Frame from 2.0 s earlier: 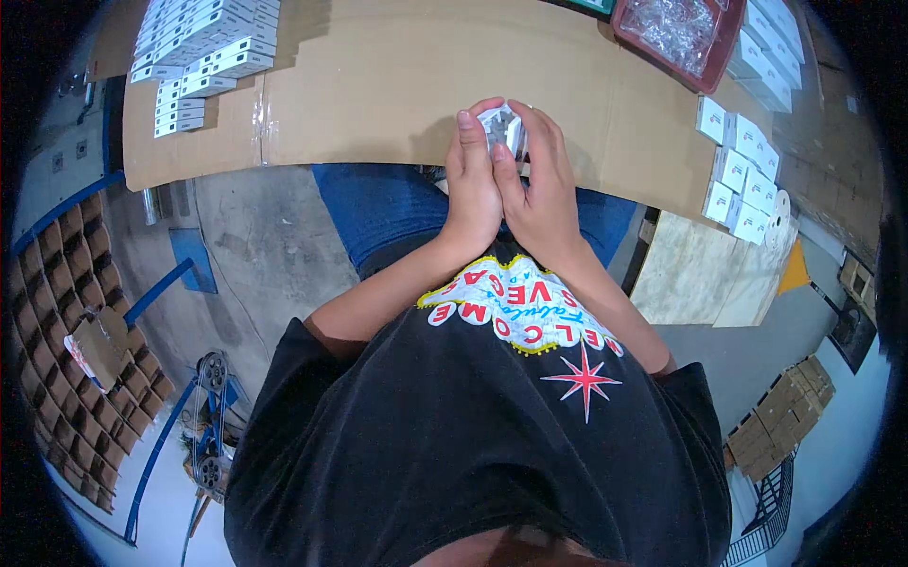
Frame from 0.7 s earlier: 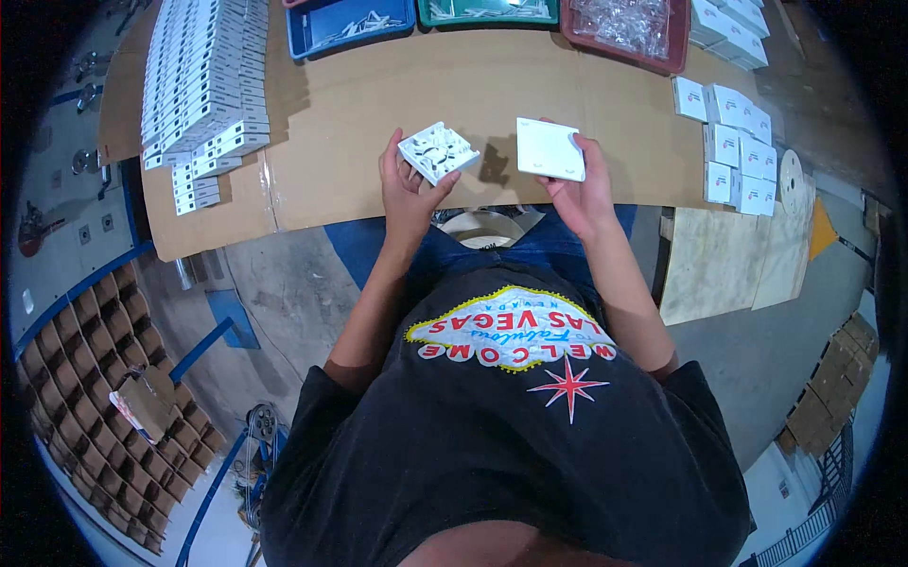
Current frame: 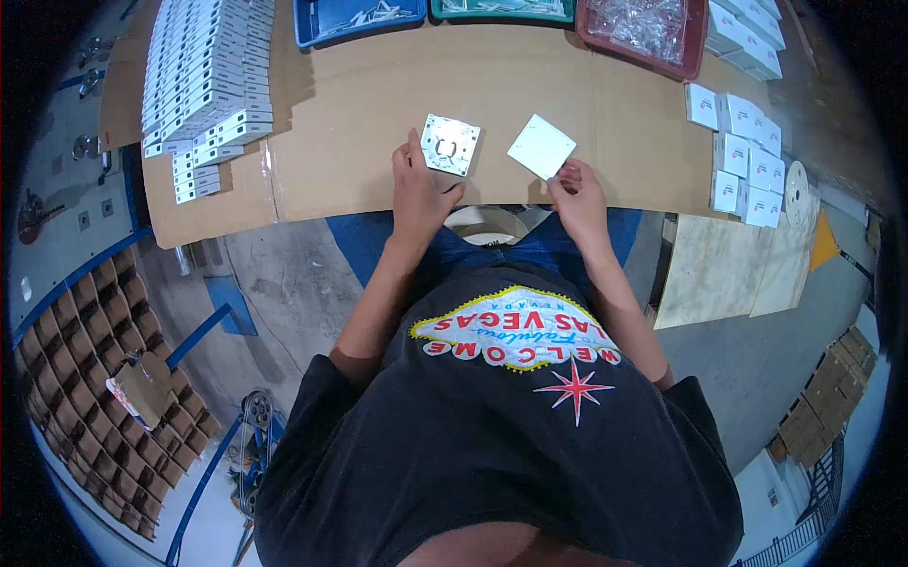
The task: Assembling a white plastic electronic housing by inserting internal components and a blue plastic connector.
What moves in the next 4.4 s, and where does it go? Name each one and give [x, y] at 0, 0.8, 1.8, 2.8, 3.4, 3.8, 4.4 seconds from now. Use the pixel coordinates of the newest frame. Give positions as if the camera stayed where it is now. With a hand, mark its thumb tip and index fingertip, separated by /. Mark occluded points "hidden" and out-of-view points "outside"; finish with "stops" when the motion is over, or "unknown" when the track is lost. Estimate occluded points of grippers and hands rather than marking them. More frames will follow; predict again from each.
small clear plastic bag: hidden hidden [655, 42] [674, 45] [542, 108] [512, 124] [511, 130]
left hand: [464, 184]/[410, 130] [468, 170]/[437, 121] [446, 166]/[423, 131] [427, 156]/[409, 132] [542, 117]/[537, 104] [505, 125]/[503, 115] [491, 119]/[494, 119]
right hand: [550, 179]/[563, 164] [540, 163]/[544, 126] [646, 49]/[653, 40] [678, 48]/[673, 45] [566, 120]/[556, 116] [550, 133]/[537, 129] [537, 133]/[527, 131]

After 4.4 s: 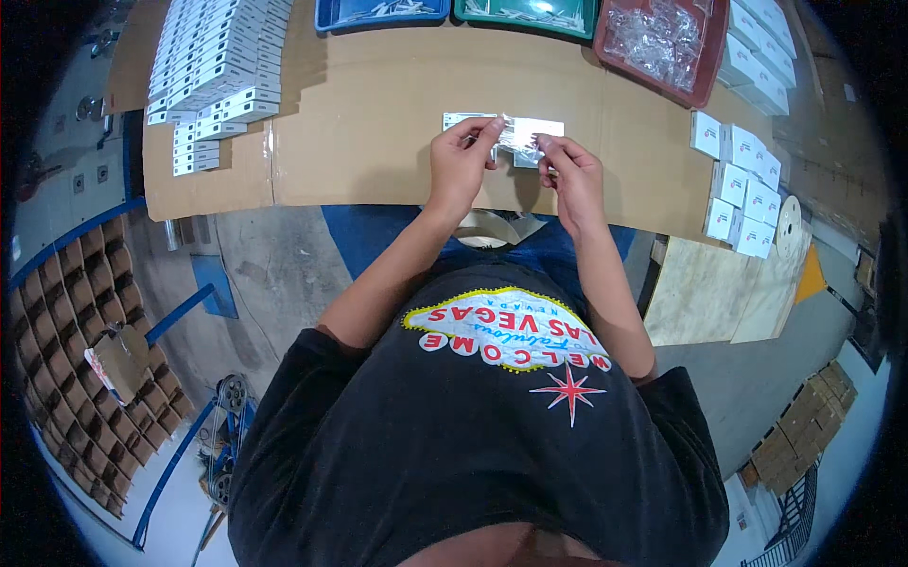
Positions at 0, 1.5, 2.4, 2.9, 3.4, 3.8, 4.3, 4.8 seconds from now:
small clear plastic bag: [518, 136] [503, 147] [498, 156] [492, 153] [489, 165] [485, 165] [431, 134] [433, 139]
left hand: [499, 123]/[502, 123] [481, 142]/[491, 147] [497, 163]/[493, 158] [490, 161]/[486, 158] [501, 183]/[496, 147] [496, 182]/[488, 151] [447, 136]/[431, 117] [449, 137]/[431, 119]
right hand: [544, 142]/[533, 139] [521, 163]/[524, 151] [510, 156]/[504, 152] [510, 164]/[504, 154] [511, 167]/[500, 158] [509, 167]/[503, 167] [545, 3]/outside outside

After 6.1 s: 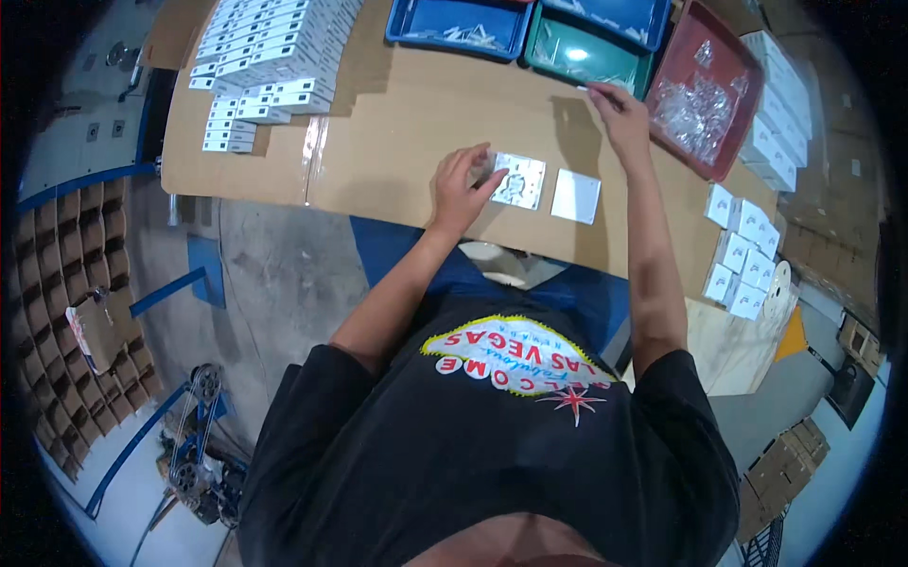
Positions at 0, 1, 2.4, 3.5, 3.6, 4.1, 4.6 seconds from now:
small white plastic stick: [583, 88] [499, 173] hidden hidden hidden hidden hidden
right hand: [592, 94]/[590, 87] [503, 178]/[499, 178] [564, 63]/[566, 63] [509, 165]/[508, 161] [510, 160]/[510, 157] [516, 71]/[516, 68] [493, 37]/[490, 24]

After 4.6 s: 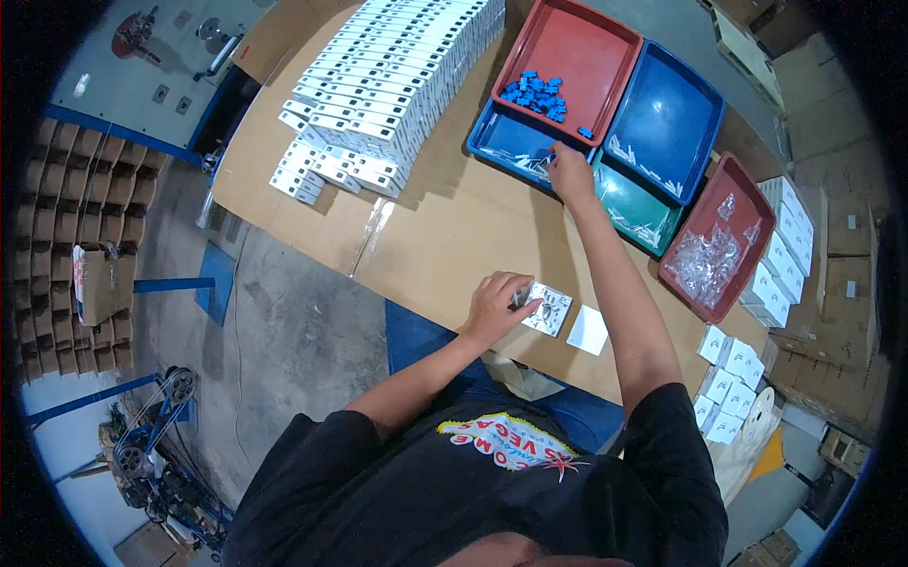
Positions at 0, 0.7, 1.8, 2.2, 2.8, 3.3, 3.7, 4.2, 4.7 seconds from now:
small white plastic stick: hidden [568, 217] [531, 290] hidden hidden hidden hidden hidden hidden
right hand: [552, 166]/[551, 152] [566, 224]/[569, 212] [540, 294]/[537, 292] [555, 278]/[552, 275] [649, 174]/[643, 165] [629, 164]/[623, 161] [630, 169]/[626, 163] [623, 159]/[619, 154] [638, 155]/[635, 149]

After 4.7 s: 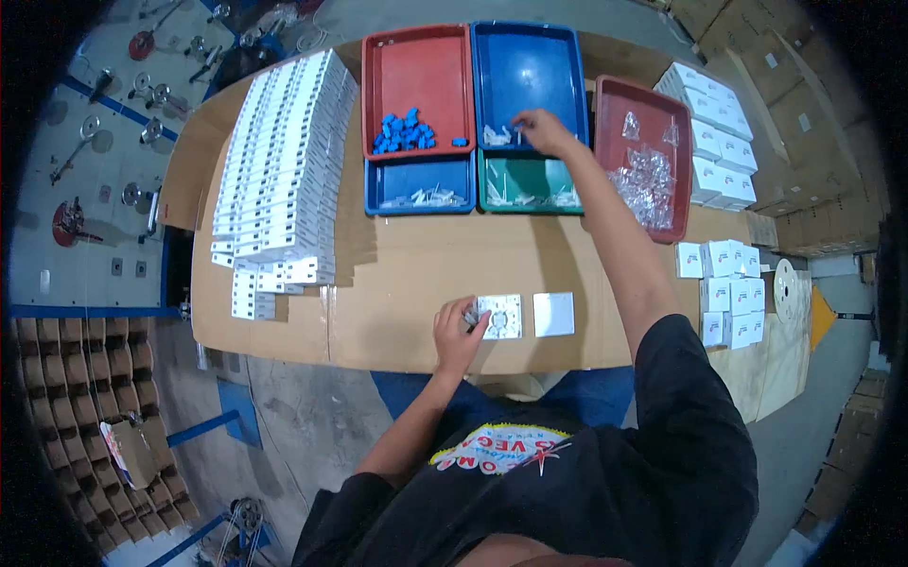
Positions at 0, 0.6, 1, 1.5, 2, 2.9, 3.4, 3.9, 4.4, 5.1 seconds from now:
small clear plastic bag: [472, 315] [470, 310] [470, 312] [467, 313] [467, 313] [467, 314] [467, 307] [480, 326] [494, 344] [514, 333]
small white plastic stick: [516, 132] [488, 285] [475, 301] hidden hidden hidden hidden hidden hidden hidden
small white plastic stick: hidden hidden hidden hidden hidden hidden [549, 193] [495, 313] [499, 335] hidden
right hand: [515, 128]/[510, 124] [496, 288]/[492, 281] [486, 299]/[483, 293] [528, 255]/[524, 252] [538, 191]/[534, 187] [536, 191]/[538, 186] [550, 197]/[548, 192] [511, 315]/[512, 308] [506, 340]/[505, 330] [532, 336]/[529, 329]

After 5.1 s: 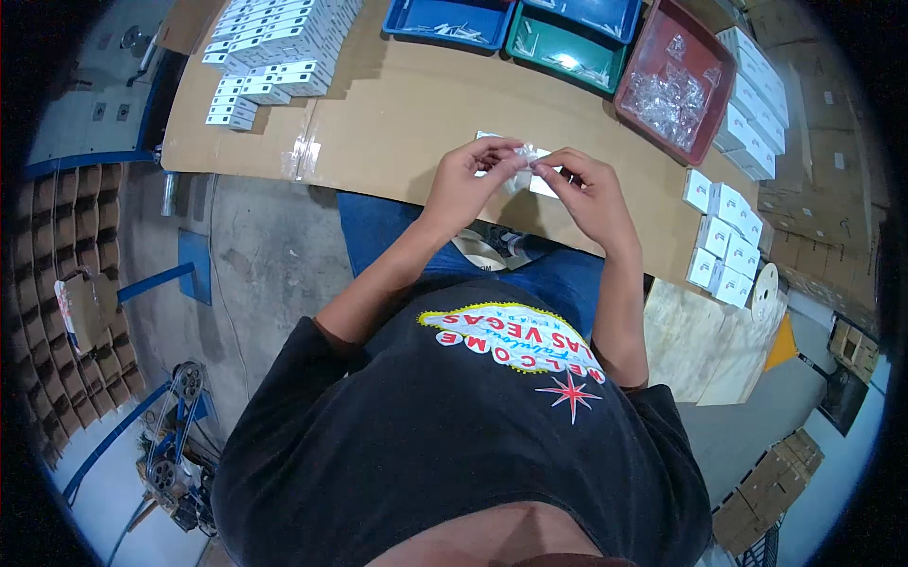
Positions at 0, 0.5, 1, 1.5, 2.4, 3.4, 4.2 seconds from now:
left hand: [522, 167]/[519, 146] [517, 163]/[521, 152] [505, 148]/[508, 139] [512, 154]/[519, 145] stops
right hand: [540, 174]/[538, 169] [552, 169]/[550, 151] [544, 165]/[541, 154] [549, 164]/[551, 161] [542, 154]/[541, 153] [539, 156]/[536, 151] [535, 157]/[534, 153]

